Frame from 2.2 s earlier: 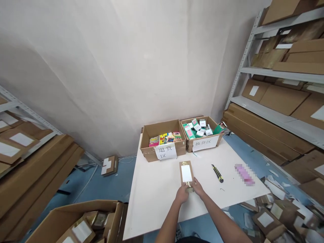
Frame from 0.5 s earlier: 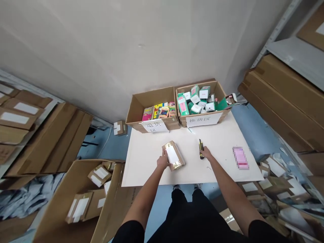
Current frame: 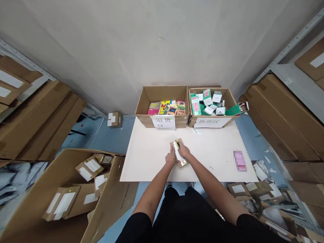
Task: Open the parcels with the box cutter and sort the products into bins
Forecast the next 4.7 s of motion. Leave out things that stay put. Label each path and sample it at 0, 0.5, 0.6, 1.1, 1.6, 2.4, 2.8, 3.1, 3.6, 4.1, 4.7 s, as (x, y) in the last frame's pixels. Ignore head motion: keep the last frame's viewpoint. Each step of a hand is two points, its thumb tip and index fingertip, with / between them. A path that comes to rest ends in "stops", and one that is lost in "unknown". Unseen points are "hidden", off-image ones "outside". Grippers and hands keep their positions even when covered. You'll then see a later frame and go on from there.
black and yellow box cutter: (179, 145) (181, 146) (182, 147) (189, 164) (199, 155) (201, 160) (203, 165) (204, 170) (194, 141) (197, 159) (201, 160)
left hand: (179, 163)/(175, 146) (178, 163)/(176, 147) (179, 163)/(176, 146) (179, 162)/(176, 146) (186, 161)/(179, 149) unknown
right hand: (179, 149)/(178, 142) (178, 152)/(179, 144) (179, 154)/(179, 145) (189, 173)/(186, 163) (196, 157)/(201, 152) (200, 154)/(200, 159) (198, 158)/(201, 164) (202, 162)/(202, 167) (188, 143)/(193, 143) (190, 158)/(196, 157) (197, 154)/(199, 160)

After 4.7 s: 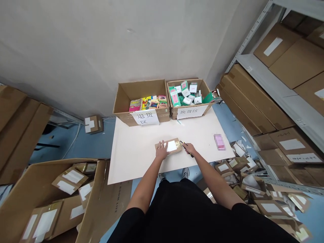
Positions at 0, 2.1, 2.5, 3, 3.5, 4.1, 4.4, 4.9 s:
small cardboard parcel: (169, 147) (165, 145) (152, 147) (156, 147) (154, 147) (156, 146) (159, 145) (172, 144)
black and yellow box cutter: (187, 148) (174, 146) (162, 148) (155, 138) (152, 139) (163, 156) (177, 160) (191, 150)
left hand: (170, 152)/(167, 142) (159, 156)/(158, 149) (147, 151)/(143, 142) (157, 153)/(153, 141) (153, 154)/(152, 141) (153, 153)/(152, 141) (160, 150)/(155, 142) (173, 148)/(172, 141)
right hand: (182, 143)/(185, 148) (169, 140)/(171, 144) (158, 142)/(159, 146) (154, 140)/(154, 136) (150, 143)/(152, 139) (166, 163)/(164, 154) (178, 163)/(176, 158) (189, 145)/(189, 148)

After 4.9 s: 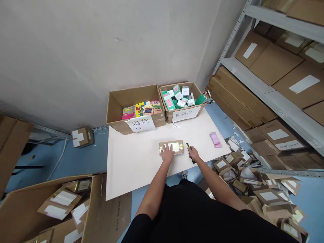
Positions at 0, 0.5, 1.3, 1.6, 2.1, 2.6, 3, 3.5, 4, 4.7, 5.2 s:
small cardboard parcel: (171, 148) (171, 148) (172, 146) (169, 148) (167, 147) (168, 148) (168, 148) (168, 148) (166, 145) (165, 147) (164, 149)
black and yellow box cutter: (190, 151) (186, 146) (184, 148) (177, 138) (182, 149) (183, 148) (185, 148) (189, 156) (193, 149) (192, 142) (192, 142)
left hand: (173, 152)/(171, 145) (173, 153)/(172, 145) (165, 150)/(164, 145) (166, 157)/(165, 152) (165, 157)/(165, 144) (171, 152)/(168, 144) (170, 152)/(168, 145) (170, 151)/(167, 145) (164, 149)/(159, 144) (162, 151)/(157, 148) (161, 152)/(158, 151)
right hand: (188, 147)/(188, 150) (185, 145)/(186, 151) (179, 148)/(183, 148) (174, 139)/(178, 138) (175, 150)/(181, 148) unknown

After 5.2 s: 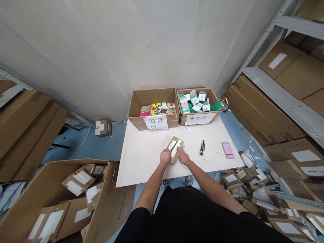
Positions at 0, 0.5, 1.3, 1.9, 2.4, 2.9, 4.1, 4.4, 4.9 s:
white plastic padding: hidden hidden (162, 149) (162, 149) (162, 149) (154, 151) stops
left hand: (170, 151)/(168, 149) (168, 151)/(168, 154) (168, 152)/(169, 153) (164, 152)/(166, 155) (159, 153)/(158, 149) (168, 158)/(168, 159) (172, 165)/(168, 149) stops
right hand: (180, 157)/(176, 149) (173, 155)/(176, 148) (183, 156)/(186, 147) (186, 154)/(187, 146) (179, 153)/(180, 143) (175, 148)/(172, 138) (172, 161)/(169, 159) (172, 160)/(170, 160) (172, 157)/(170, 158)

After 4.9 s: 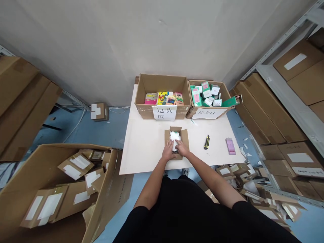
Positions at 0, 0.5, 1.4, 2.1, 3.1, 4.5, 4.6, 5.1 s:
small cardboard parcel: (176, 142) (176, 143) (176, 143) (175, 143) (168, 143) (159, 140) stops
green and white product box: (175, 134) (175, 134) (175, 134) (173, 136) (165, 139) (184, 140) stops
white plastic padding: (175, 141) (176, 141) (175, 149) (176, 149) (172, 147) (160, 141) (158, 141) (158, 141)
left hand: (178, 158)/(173, 141) (177, 158)/(174, 141) (178, 158)/(177, 147) (177, 157)/(175, 151) (171, 155)/(169, 154) (160, 144)/(159, 137) (168, 142)/(169, 135) (183, 140)/(184, 137)
right hand: (177, 149)/(175, 150) (178, 148)/(175, 149) (177, 147)/(174, 145) (174, 137)/(176, 131) (169, 138)/(166, 133) (187, 139)/(189, 134) stops

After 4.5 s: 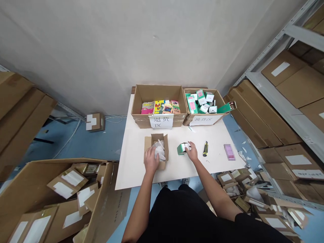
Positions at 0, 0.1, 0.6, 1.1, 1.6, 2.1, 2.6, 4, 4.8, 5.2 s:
green and white product box: (183, 148) (183, 148) (184, 148) (184, 149) (183, 151) (191, 153) stops
white bottle with silver lid: hidden hidden (183, 146) (183, 147) (193, 140) (203, 132) (200, 132) (202, 125) (197, 131) (200, 130)
left hand: (158, 154)/(157, 147) (167, 152)/(168, 145) (182, 148)/(182, 145) (183, 154)/(182, 143) (182, 154)/(180, 144) (186, 133)/(183, 124) (205, 130)/(195, 111) (210, 126)/(192, 106) (208, 128)/(188, 108) (207, 126)/(190, 109)
right hand: (186, 148)/(187, 142) (187, 148)/(188, 142) (188, 147)/(187, 140) (183, 151)/(183, 146) (195, 139)/(199, 136) (203, 126)/(207, 123) (205, 139)/(202, 122) unknown

